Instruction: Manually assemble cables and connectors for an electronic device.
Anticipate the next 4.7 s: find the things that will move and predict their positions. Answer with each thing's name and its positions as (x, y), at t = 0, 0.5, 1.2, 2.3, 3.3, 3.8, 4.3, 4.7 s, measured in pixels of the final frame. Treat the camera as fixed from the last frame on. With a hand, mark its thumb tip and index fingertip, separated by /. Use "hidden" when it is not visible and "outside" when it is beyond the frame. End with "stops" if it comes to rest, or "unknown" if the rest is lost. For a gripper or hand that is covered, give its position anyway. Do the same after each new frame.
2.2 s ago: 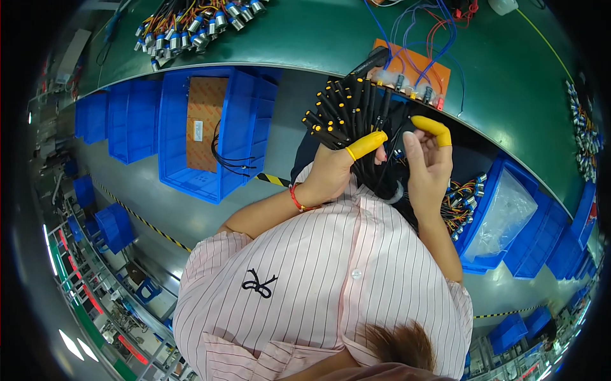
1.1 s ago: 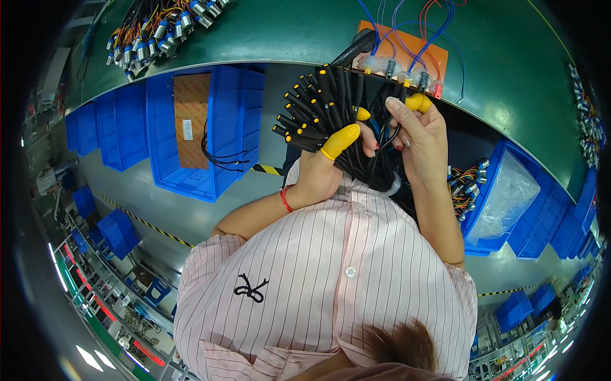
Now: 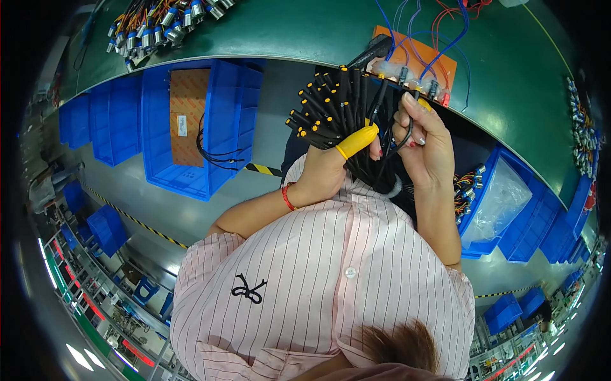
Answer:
right hand: (411, 98)/(409, 105) (415, 93)/(397, 111) (422, 106)/(400, 112) (422, 97)/(417, 125) (397, 130)/(384, 156) (408, 115)/(415, 118) (415, 108)/(394, 109) (417, 109)/(398, 115)

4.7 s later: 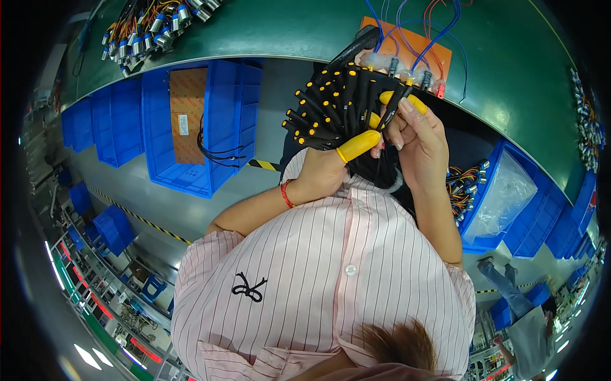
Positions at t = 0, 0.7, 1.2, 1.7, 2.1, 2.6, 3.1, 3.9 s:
right hand: (411, 102)/(392, 109) (414, 101)/(390, 101) (420, 94)/(397, 99) (413, 82)/(390, 106) (437, 113)/(414, 115) (409, 102)/(391, 104) (419, 101)/(401, 106) (401, 102)/(401, 108)

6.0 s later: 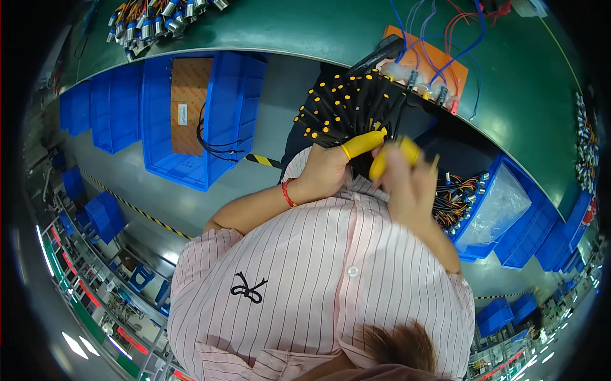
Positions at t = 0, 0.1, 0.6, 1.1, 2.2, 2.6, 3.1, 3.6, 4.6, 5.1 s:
left hand: (369, 136)/(379, 133) (372, 138)/(381, 132) (374, 140)/(381, 127) (370, 141)/(379, 126) (375, 143)/(379, 126) (377, 144)/(379, 123) (380, 143)/(383, 131) (387, 141)/(392, 132) (375, 136)/(388, 129) (369, 133)/(382, 126)
right hand: (406, 130)/(393, 156) (425, 127)/(407, 148) (418, 116)/(398, 116) (421, 118)/(403, 117) (428, 109)/(421, 121) (428, 96)/(407, 111) (430, 122)/(414, 136) (416, 115)/(401, 122) (435, 113)/(420, 123) (432, 99)/(411, 108)

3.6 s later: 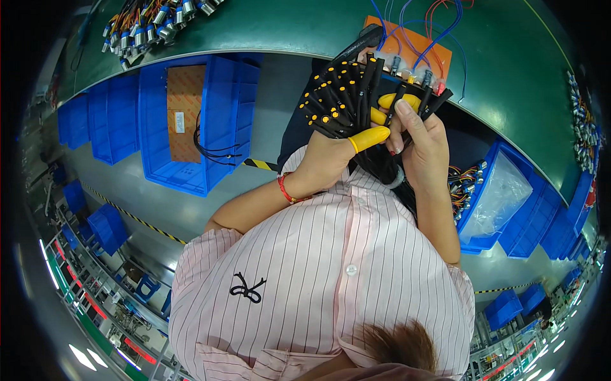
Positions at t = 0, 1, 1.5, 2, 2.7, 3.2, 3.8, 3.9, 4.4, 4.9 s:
left hand: (378, 131)/(383, 121) (366, 126)/(379, 119) (360, 124)/(372, 117) (359, 120)/(368, 125) (371, 133)/(378, 129) (369, 129)/(378, 123) (371, 129)/(378, 125) (370, 127)/(379, 124) (366, 126)/(376, 126) (373, 132)/(376, 142)
right hand: (405, 102)/(391, 112) (424, 99)/(410, 110) (420, 86)/(400, 96) (389, 138)/(379, 147) (421, 104)/(398, 115) (421, 106)/(402, 110) (423, 102)/(414, 119) (425, 101)/(416, 116) (418, 86)/(397, 104) (424, 104)/(410, 112)

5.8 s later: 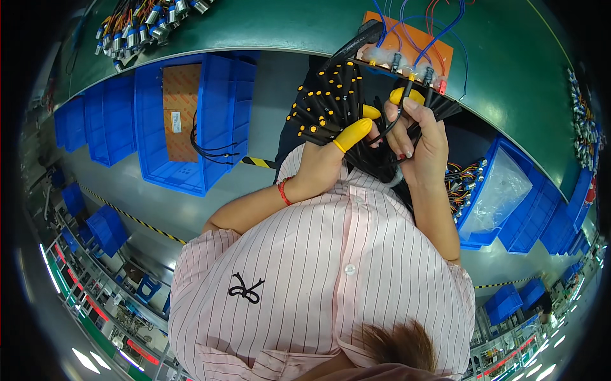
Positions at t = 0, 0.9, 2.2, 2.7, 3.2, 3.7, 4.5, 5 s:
bundle of black cables with yellow-tipped connectors: (342, 114) (343, 114) (351, 116) (355, 109) (360, 106) (362, 102) (356, 116) (360, 116)
left hand: (361, 124)/(371, 114) (364, 124)/(372, 112) (370, 130)/(378, 132) (376, 120)/(383, 120) (387, 123)/(394, 116) (391, 121)/(395, 113) (383, 133)/(387, 121) (384, 130)/(391, 124)
right hand: (413, 100)/(395, 110) (422, 89)/(402, 97) (386, 93)/(379, 107) (403, 116)/(407, 103) (407, 97)/(388, 105) (410, 95)/(390, 102) (421, 110)/(406, 121) (397, 104)/(385, 99)

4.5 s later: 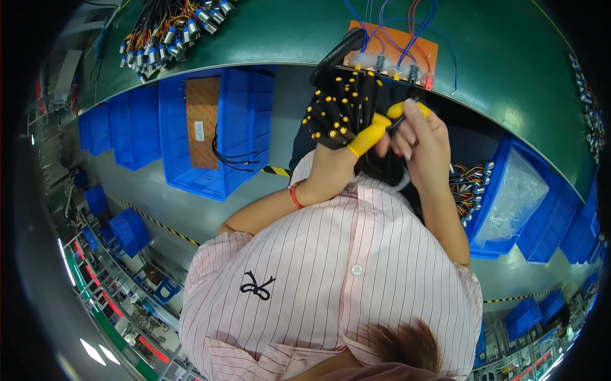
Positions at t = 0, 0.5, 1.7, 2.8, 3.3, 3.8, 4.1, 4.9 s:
bundle of black cables with yellow-tipped connectors: (351, 119) (355, 118) (356, 110) (352, 115) (351, 112) (355, 111) (359, 109) (354, 124)
left hand: (377, 133)/(382, 122) (378, 130)/(386, 124) (386, 124)/(392, 115) (376, 127)/(384, 122) (374, 123)/(381, 114) (382, 126)/(391, 117) (386, 122)/(394, 115) (383, 134)/(389, 129)
right hand: (414, 108)/(400, 120) (388, 104)/(378, 101) (410, 96)/(388, 95) (384, 114)/(380, 101) (387, 98)/(385, 104) (390, 95)/(392, 106) (396, 90)/(397, 99) (402, 103)/(395, 115)

